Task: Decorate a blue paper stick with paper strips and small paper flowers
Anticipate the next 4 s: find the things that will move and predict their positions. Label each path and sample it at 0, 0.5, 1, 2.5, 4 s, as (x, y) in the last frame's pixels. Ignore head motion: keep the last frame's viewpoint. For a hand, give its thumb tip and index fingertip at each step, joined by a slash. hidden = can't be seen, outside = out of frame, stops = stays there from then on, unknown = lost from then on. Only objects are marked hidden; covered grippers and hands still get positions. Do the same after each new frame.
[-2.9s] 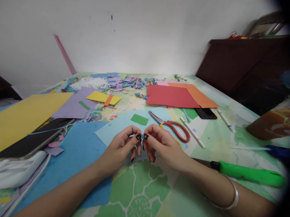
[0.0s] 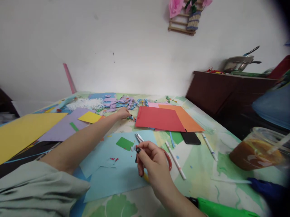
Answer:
small light blue paper flower: (135, 148) (137, 148) (137, 147) (128, 156) (122, 162)
blue paper stick: (132, 118) (131, 115) (130, 112) (103, 148) (116, 145)
right hand: (137, 148)/(138, 150) (138, 146)/(140, 149) (139, 145)/(140, 147) (129, 155)/(127, 154) (126, 163)/(123, 157)

